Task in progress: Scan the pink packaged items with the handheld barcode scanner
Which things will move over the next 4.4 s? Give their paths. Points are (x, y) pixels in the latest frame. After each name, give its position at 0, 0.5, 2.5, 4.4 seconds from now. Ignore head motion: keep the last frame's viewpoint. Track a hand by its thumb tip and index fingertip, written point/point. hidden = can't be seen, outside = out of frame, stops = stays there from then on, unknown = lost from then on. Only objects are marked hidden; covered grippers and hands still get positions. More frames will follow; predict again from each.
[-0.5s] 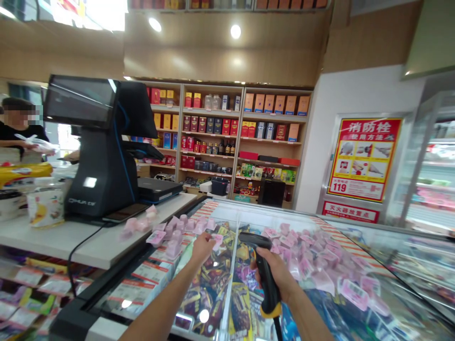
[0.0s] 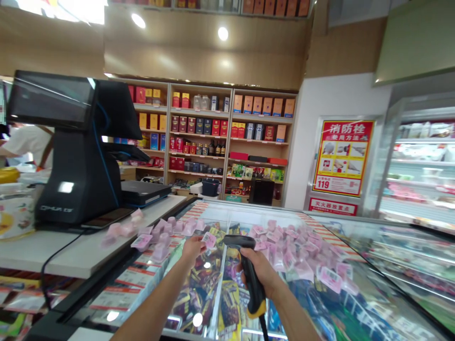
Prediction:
black and yellow barcode scanner: (250, 272) (281, 260) (281, 262) (272, 262)
pink jelly cup: (210, 241) (245, 243) hidden hidden
left hand: (206, 236)/(207, 235) (240, 236)/(239, 236) (240, 239)/(237, 238) unknown
right hand: (243, 249)/(237, 256) (276, 239)/(272, 247) (275, 241)/(271, 251) (266, 241)/(262, 249)

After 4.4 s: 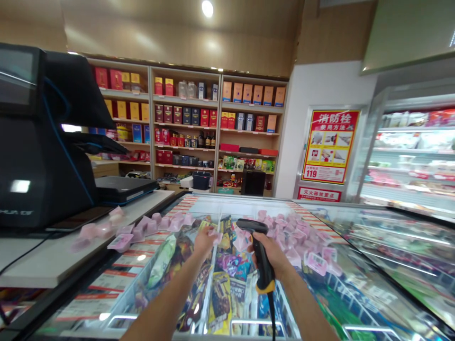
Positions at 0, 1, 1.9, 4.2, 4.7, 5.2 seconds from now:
black and yellow barcode scanner: (261, 254) (217, 264) (239, 259) (248, 247) (241, 262) (241, 265)
pink jelly cup: (121, 242) (119, 241) (197, 235) hidden hidden hidden
pink jelly cup: hidden hidden hidden hidden (182, 229) (195, 231)
right hand: (255, 233)/(251, 241) (208, 241)/(206, 251) (231, 237)/(228, 246) (242, 235)/(241, 244) (236, 240)/(232, 251) (235, 241)/(230, 252)

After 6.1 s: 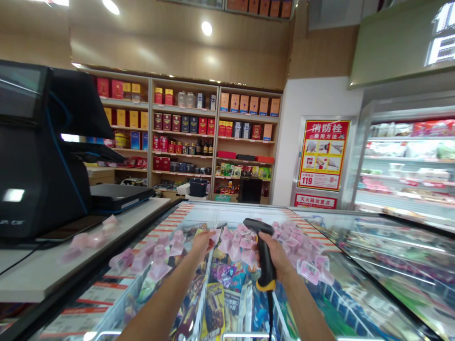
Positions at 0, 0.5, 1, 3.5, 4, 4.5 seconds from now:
black and yellow barcode scanner: (264, 253) (261, 259) (237, 269) (231, 278) (246, 270) (241, 265)
pink jelly cup: (215, 236) (226, 235) hidden hidden hidden hidden
pink jelly cup: hidden hidden hidden (189, 241) (209, 245) (213, 240)
left hand: (213, 230)/(214, 230) (211, 229)/(208, 226) (185, 245)/(184, 240) (185, 236)/(188, 237) (207, 243)/(204, 239) (212, 239)/(210, 234)
right hand: (260, 233)/(256, 241) (256, 239)/(253, 248) (231, 245)/(227, 254) (224, 254)/(220, 269) (241, 247)/(238, 255) (236, 243)/(232, 252)

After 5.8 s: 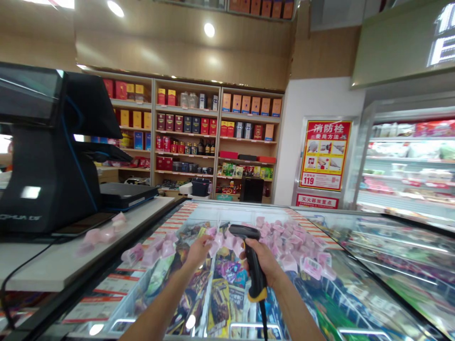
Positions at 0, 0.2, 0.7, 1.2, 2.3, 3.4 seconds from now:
black and yellow barcode scanner: (253, 260) (249, 262) (233, 269) (239, 272) (265, 259) (238, 269)
pink jelly cup: hidden hidden (174, 246) (197, 232) (226, 233) hidden
left hand: (212, 238)/(212, 238) (221, 243)/(220, 238) (176, 244)/(178, 240) (191, 227)/(194, 226) (223, 223)/(222, 222) (183, 229)/(187, 230)
right hand: (248, 239)/(243, 249) (244, 240)/(240, 251) (227, 246)/(224, 256) (232, 249)/(228, 259) (260, 238)/(256, 247) (233, 246)/(228, 255)

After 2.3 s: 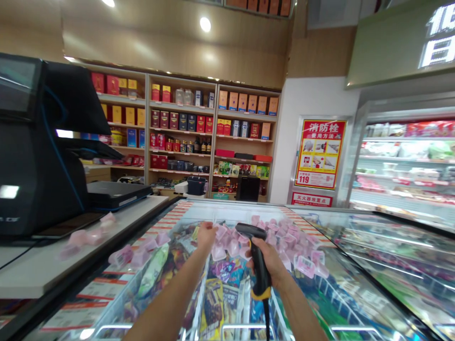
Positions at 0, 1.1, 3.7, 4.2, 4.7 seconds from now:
black and yellow barcode scanner: (258, 259) (230, 270) (225, 264) (247, 257) (240, 260)
pink jelly cup: hidden hidden (182, 230) (193, 231) (205, 233)
left hand: (217, 223)/(216, 221) (175, 230)/(180, 230) (178, 222)/(178, 222) unknown
right hand: (254, 237)/(250, 246) (225, 246)/(220, 256) (219, 242)/(215, 251) (242, 236)/(238, 244) (236, 239)/(231, 248)

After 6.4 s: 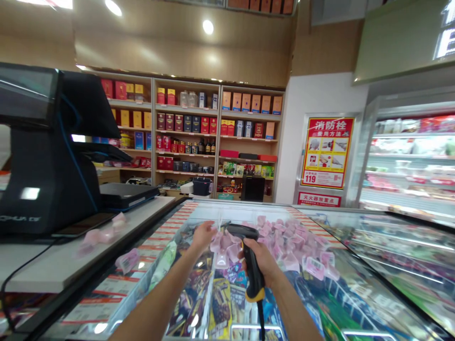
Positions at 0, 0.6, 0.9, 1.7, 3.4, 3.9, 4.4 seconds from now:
black and yellow barcode scanner: (251, 260) (207, 273) (205, 280) (260, 253) hidden hidden hidden
pink jelly cup: (128, 260) (141, 256) (169, 245) (229, 229) hidden hidden hidden
left hand: (213, 224)/(212, 223) (144, 250)/(143, 249) (170, 239)/(172, 239) (228, 223)/(227, 221) unknown
right hand: (246, 239)/(242, 248) (201, 251)/(198, 265) (198, 255)/(195, 273) (256, 234)/(252, 242) unknown

